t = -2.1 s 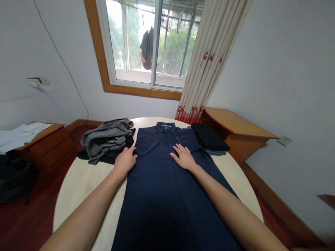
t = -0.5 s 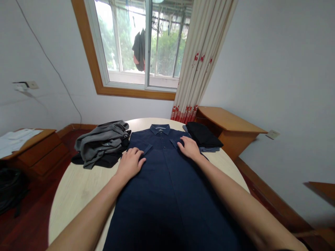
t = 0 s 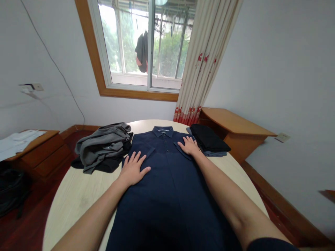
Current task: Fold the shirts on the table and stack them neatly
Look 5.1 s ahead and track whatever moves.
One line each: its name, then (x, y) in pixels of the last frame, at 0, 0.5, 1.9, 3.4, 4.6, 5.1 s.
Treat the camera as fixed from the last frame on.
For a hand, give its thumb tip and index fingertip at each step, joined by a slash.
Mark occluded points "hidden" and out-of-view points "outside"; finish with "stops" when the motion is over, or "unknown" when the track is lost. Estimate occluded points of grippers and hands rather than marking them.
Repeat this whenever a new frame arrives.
navy blue collared shirt: (166, 181) (164, 175) (164, 184) (168, 189) (164, 190) (164, 191)
left hand: (149, 168)/(145, 156) (147, 164)/(145, 154) (145, 164)/(144, 155) (144, 164)/(143, 154) (131, 154)/(124, 159) (134, 157)/(128, 155)
right hand: (178, 143)/(184, 138) (176, 137)/(180, 133) (177, 144)/(180, 142) (152, 195)/(149, 175) (177, 166)/(173, 161) (176, 169)/(173, 161)

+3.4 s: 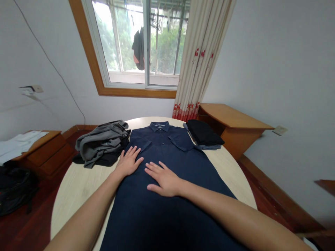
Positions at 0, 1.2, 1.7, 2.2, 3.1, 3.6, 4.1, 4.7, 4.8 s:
navy blue collared shirt: (163, 180) (161, 182) (161, 182) (161, 179) (172, 178) (166, 172) (168, 171) (172, 175) (172, 175)
left hand: (142, 158)/(140, 149) (129, 150)/(122, 154) (132, 152)/(127, 151) (139, 145)/(138, 142) (159, 142)/(155, 145) (151, 134)/(148, 131) (150, 129)/(147, 126) (158, 164)/(156, 152) (159, 165)/(157, 154)
right hand: (148, 185)/(145, 167) (172, 159)/(169, 154) (171, 162)/(169, 155) (172, 162)/(169, 155) (172, 163)/(170, 155) (172, 161)/(169, 154) stops

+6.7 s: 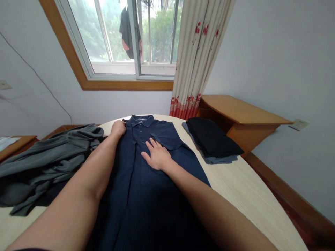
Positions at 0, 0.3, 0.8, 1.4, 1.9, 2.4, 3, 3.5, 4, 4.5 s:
navy blue collared shirt: (152, 176) (153, 183) (152, 220) (149, 241) outside outside (154, 215) (153, 237) (147, 245) (150, 206)
left hand: (130, 126)/(127, 123) (131, 134)/(128, 129) (120, 199)/(127, 186) outside outside outside (129, 227)/(134, 193) (126, 226)/(130, 193) outside (141, 163)/(135, 149)
right hand: (142, 153)/(146, 142) (141, 154)/(146, 143) (151, 194)/(151, 176) outside/(114, 248) outside outside unknown

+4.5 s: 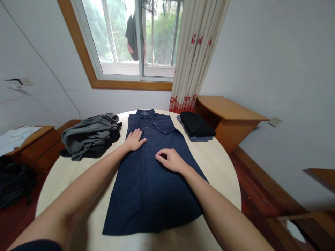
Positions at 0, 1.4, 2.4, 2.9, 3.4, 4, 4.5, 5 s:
navy blue collared shirt: (152, 166) (151, 165) (159, 164) (155, 165) (154, 164) (154, 161) (154, 157) (154, 157)
left hand: (146, 139)/(141, 132) (142, 153)/(142, 145) unknown
right hand: (157, 156)/(155, 159) (156, 158)/(155, 159) (169, 128)/(171, 129) (153, 131)/(158, 130) (151, 134)/(150, 129) (149, 125)/(152, 122) (153, 117)/(154, 116) (155, 114)/(157, 113)

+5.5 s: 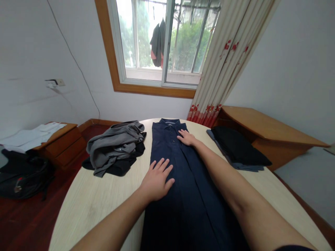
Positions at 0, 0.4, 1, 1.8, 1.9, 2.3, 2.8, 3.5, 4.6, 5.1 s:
navy blue collared shirt: (179, 178) (177, 178) (178, 183) (184, 202) (185, 203) (181, 203) (182, 205) (189, 208) (183, 191) (179, 178)
right hand: (177, 136)/(178, 131) (176, 133)/(179, 128) (184, 142)/(183, 137) (209, 168)/(200, 167) (209, 168)/(201, 168) (208, 176)/(204, 173) (204, 187)/(216, 195) (219, 218)/(243, 223) (178, 147)/(180, 140) (175, 132)/(178, 128)

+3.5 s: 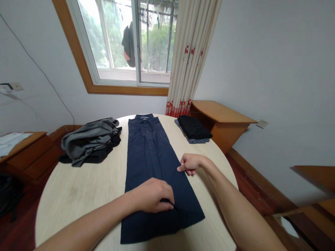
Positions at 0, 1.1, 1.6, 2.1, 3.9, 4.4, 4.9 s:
navy blue collared shirt: (152, 171) (152, 165) (151, 159) (149, 158) (153, 175) (148, 163) (149, 165)
left hand: (173, 211)/(173, 210) (177, 211)/(183, 190) (175, 200)/(185, 195) (175, 203)/(183, 193) (137, 206)/(142, 206) (126, 145)/(127, 153) (131, 152)/(126, 157)
right hand: (174, 174)/(187, 172) (150, 136)/(152, 131) (148, 125)/(151, 121) unknown

